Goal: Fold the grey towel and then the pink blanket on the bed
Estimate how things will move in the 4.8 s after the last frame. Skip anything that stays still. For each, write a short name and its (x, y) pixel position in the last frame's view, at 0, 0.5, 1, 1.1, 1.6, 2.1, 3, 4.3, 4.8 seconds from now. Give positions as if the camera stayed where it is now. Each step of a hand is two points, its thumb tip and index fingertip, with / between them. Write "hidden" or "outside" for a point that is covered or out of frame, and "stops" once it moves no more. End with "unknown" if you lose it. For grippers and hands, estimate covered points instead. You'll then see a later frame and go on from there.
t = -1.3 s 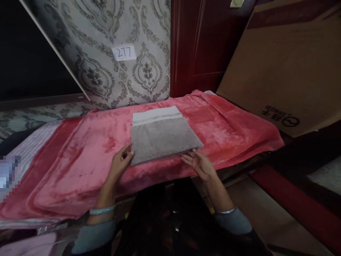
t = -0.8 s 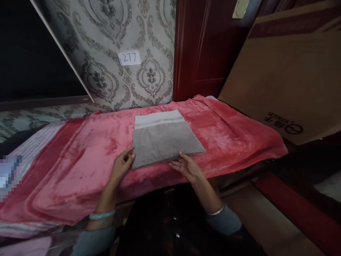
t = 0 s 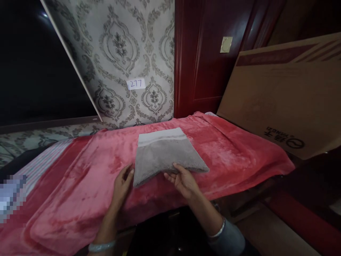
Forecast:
grey towel with white band: (166, 154) (167, 168) (167, 168) (167, 168) (167, 170) (167, 169) (301, 160) outside outside
left hand: (134, 170)/(133, 165) (131, 171)/(131, 166) (131, 168)/(130, 163) (134, 163)/(134, 157) (165, 136)/(160, 135) (162, 135)/(160, 134) outside outside outside
right hand: (172, 164)/(174, 161) (176, 189)/(174, 188) (184, 191)/(178, 190) (184, 191)/(178, 190) (186, 189)/(176, 190) unknown

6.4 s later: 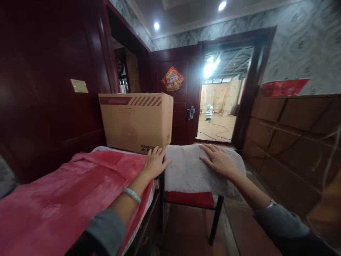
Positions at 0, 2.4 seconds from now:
pink plush blanket: (53, 206) outside
right hand: (201, 156)/(199, 145) outside

